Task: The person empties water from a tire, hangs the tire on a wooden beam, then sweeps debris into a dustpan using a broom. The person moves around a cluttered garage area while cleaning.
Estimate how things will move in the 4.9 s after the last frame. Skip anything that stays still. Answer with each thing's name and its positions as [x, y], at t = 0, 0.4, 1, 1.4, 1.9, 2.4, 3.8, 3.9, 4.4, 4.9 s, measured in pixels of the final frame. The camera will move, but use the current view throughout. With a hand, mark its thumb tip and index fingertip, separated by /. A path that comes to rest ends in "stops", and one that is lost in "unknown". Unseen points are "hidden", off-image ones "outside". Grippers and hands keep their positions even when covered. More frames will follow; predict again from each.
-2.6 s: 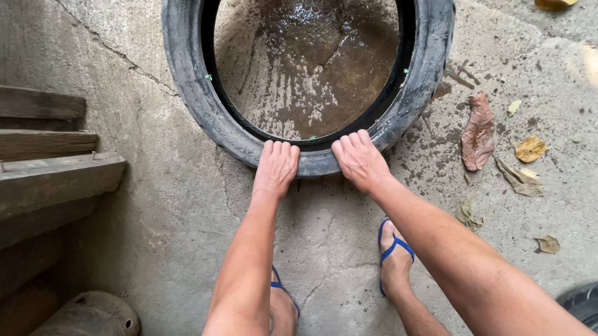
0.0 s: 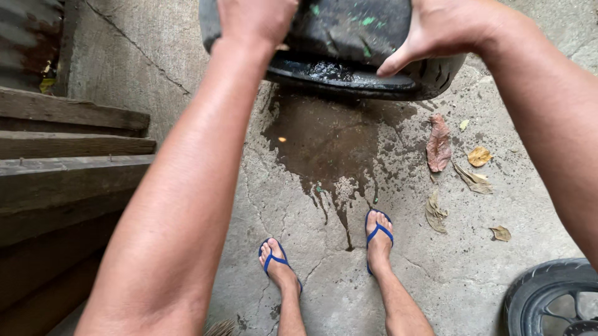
black rubber tire: [332, 47] [362, 69] [395, 94] [359, 82] [359, 82] [361, 89] [349, 100] [349, 100] [356, 106] [392, 117]

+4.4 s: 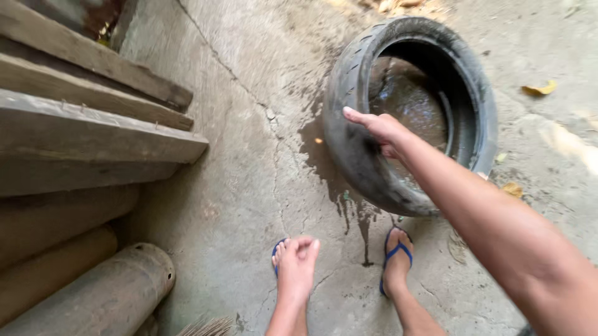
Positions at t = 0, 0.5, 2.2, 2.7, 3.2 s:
black rubber tire: [409, 117] [452, 131] outside hidden hidden
left hand: [317, 246]/[310, 243] [439, 201]/[421, 193] unknown
right hand: [346, 107]/[362, 121] [560, 87]/[514, 108] unknown

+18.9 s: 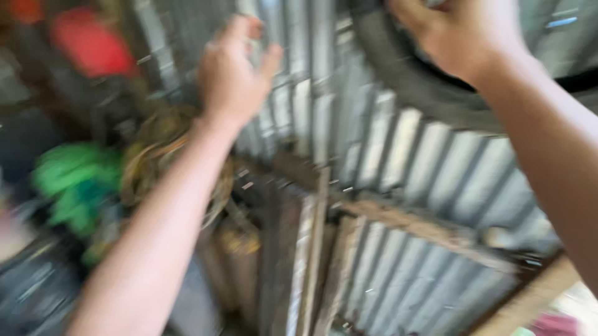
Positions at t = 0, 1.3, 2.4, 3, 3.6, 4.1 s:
brown stick broom: hidden outside [152, 319] [107, 321] [119, 315] [108, 318]
small blue and black pen-like stick: hidden hidden hidden [44, 289] outside outside
left hand: [275, 54]/[258, 33] outside outside outside outside outside
right hand: [395, 19]/[410, 25] [61, 310]/[73, 304] [164, 302]/[169, 300] [128, 317]/[138, 306] [123, 332]/[133, 325] [124, 327]/[131, 316]

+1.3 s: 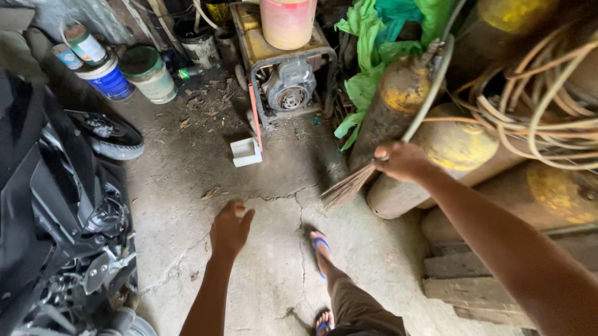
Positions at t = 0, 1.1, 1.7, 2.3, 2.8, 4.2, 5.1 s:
brown stick broom: [357, 181] [362, 174] [332, 151] [334, 148] [328, 146] [324, 143] [285, 149]
white dustpan with red handle: [247, 151] [247, 151] [247, 151] [229, 179] [242, 201] [240, 199] [226, 210]
crumpled teal scrap: [316, 120] [316, 120] [316, 120] [316, 120] [316, 120] [316, 120] [271, 164]
small blue and black pen-like stick: hidden hidden [313, 100] [273, 104] [240, 108] [227, 121] [227, 121]
left hand: [252, 212]/[242, 202] [287, 131]/[280, 123] [266, 102]/[257, 101] [234, 130]/[235, 132] [229, 140]/[227, 143] [243, 150]/[244, 152] [223, 159]/[222, 160]
right hand: [375, 163]/[379, 160] [380, 169]/[382, 169] [356, 165]/[363, 160] [338, 167]/[343, 165] [345, 168]/[347, 159] [338, 163]/[341, 156] [304, 168]/[306, 163]

